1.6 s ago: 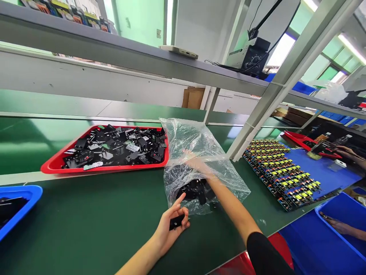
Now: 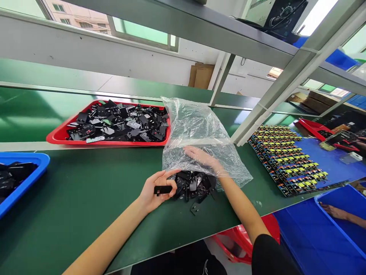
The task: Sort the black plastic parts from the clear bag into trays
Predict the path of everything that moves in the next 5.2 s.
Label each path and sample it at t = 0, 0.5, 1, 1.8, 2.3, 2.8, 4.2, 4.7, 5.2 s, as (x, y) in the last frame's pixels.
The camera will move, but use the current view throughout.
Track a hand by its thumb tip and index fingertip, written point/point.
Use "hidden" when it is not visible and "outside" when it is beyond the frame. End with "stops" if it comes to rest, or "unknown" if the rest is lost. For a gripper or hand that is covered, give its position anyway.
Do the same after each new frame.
small stack of black plastic plates: (163, 189) (165, 191) (162, 213) (154, 203) (158, 202) (153, 209) (163, 227) stops
left hand: (168, 171)/(181, 170) (170, 175)/(182, 176) (174, 201)/(183, 209) (163, 190)/(178, 177) (165, 189)/(179, 178) (155, 190)/(165, 184) (154, 207)/(171, 192) (145, 211)/(165, 192) (146, 210)/(165, 191)
right hand: (184, 153)/(181, 149) (197, 167)/(193, 161) (193, 160)/(190, 157) (219, 188)/(225, 172) (216, 187)/(217, 172) unknown

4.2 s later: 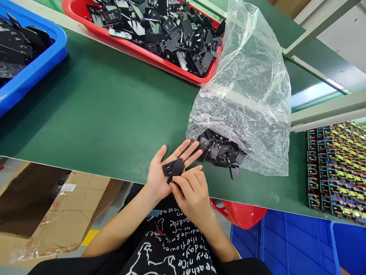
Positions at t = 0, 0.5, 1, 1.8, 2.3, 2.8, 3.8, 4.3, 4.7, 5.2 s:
small stack of black plastic plates: (173, 168) (172, 171) (173, 169) (176, 175) (174, 174) (186, 153) stops
black slotted plastic plate: hidden hidden hidden hidden hidden hidden hidden (195, 175) (172, 166) (175, 163)
left hand: (169, 146)/(189, 140) (158, 146)/(184, 137) (160, 145)/(184, 136) (175, 149)/(195, 150) (163, 146)/(191, 141) (167, 146)/(192, 142) (171, 147)/(189, 139) stops
right hand: (175, 183)/(174, 181) (167, 183)/(170, 193) (165, 182)/(170, 185) (175, 183)/(176, 178) (180, 182)/(176, 180) (187, 160)/(190, 156) (221, 163)/(222, 157) (196, 175)/(195, 174) (174, 177)/(171, 173) (222, 170)/(222, 165)

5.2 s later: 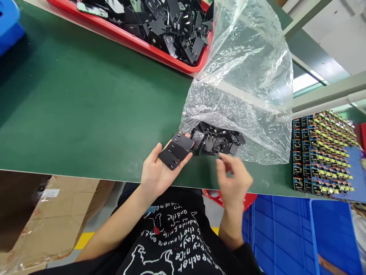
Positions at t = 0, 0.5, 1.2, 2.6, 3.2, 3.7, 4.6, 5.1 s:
small stack of black plastic plates: (181, 146) (181, 146) (180, 146) (180, 147) (179, 147) (180, 147) (187, 153) (185, 151)
black slotted plastic plate: (169, 159) (171, 160) (169, 159) (170, 161) (170, 161) (171, 162) (175, 166) (172, 164)
black slotted plastic plate: (222, 166) (221, 167) (174, 173) (157, 176) stops
left hand: (163, 142)/(179, 133) (167, 144)/(179, 132) (163, 142)/(179, 133) (160, 142)/(179, 133) (160, 143)/(177, 132) (161, 143)/(178, 135) (166, 143)/(188, 140) (164, 143)/(186, 140)
right hand: (217, 163)/(217, 158) (218, 170)/(223, 161) (178, 178)/(178, 165) (160, 183)/(160, 169) (160, 183)/(161, 168) (162, 187)/(163, 173) (210, 160)/(213, 147) (205, 162)/(203, 155)

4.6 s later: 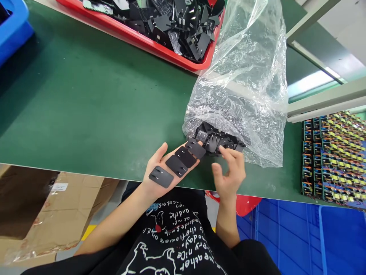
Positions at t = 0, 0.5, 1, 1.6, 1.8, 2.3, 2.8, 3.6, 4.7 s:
small stack of black plastic plates: (190, 153) (187, 150) (186, 151) (185, 149) (182, 147) (184, 147) (182, 146) (182, 145) (186, 151)
black slotted plastic plate: hidden hidden hidden hidden (208, 156) (193, 155) (183, 157) (191, 156) (206, 155)
left hand: (169, 142)/(191, 140) (167, 142)/(189, 139) (167, 142)/(188, 138) (163, 141)/(185, 135) (161, 140)/(182, 132) (165, 142)/(185, 135) (164, 142)/(183, 133) (166, 143)/(184, 133) (173, 144)/(191, 138)
right hand: (213, 161)/(217, 147) (208, 163)/(206, 156) (188, 175)/(186, 160) (210, 153)/(209, 153) (201, 152)/(206, 148) (204, 161)/(202, 158) (189, 165)/(187, 160) (196, 165)/(196, 162) (213, 161)/(214, 159)

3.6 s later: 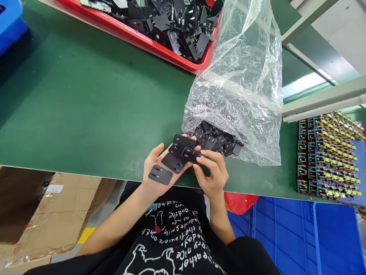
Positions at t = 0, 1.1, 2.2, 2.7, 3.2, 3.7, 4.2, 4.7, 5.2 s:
small stack of black plastic plates: (182, 145) (186, 151) (186, 153) (187, 152) (186, 150) stops
black slotted plastic plate: (192, 155) (206, 154) (192, 144) (191, 146) (190, 147) (188, 150) stops
black slotted plastic plate: hidden hidden hidden hidden (216, 152) (217, 161) (222, 159) (220, 157) (220, 160)
left hand: (167, 142)/(184, 133) (173, 144)/(191, 137) (175, 144)/(192, 142) (174, 144)/(192, 143) (172, 144)/(190, 141) (171, 145)/(189, 141) (172, 145)/(189, 138) (173, 144)/(190, 140) (173, 145)/(190, 141)
right hand: (196, 164)/(196, 161) (213, 160)/(214, 158) (201, 166)/(194, 168) (203, 172)/(198, 166) (211, 147)/(209, 142) (221, 154)/(218, 152) (222, 155)/(223, 148) (229, 152)/(221, 149) (225, 154)/(218, 153)

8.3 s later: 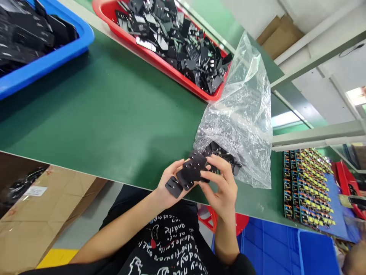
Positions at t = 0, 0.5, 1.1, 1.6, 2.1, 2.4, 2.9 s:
black slotted plastic plate: (198, 160) (196, 169) (199, 170) (204, 172) (206, 171) (204, 170) (201, 168)
left hand: (187, 162)/(193, 162) (183, 161)/(194, 157) (184, 160)/(197, 159) (182, 157)/(198, 158) (179, 155)/(200, 156) (180, 154)/(201, 156) (177, 154)/(197, 153)

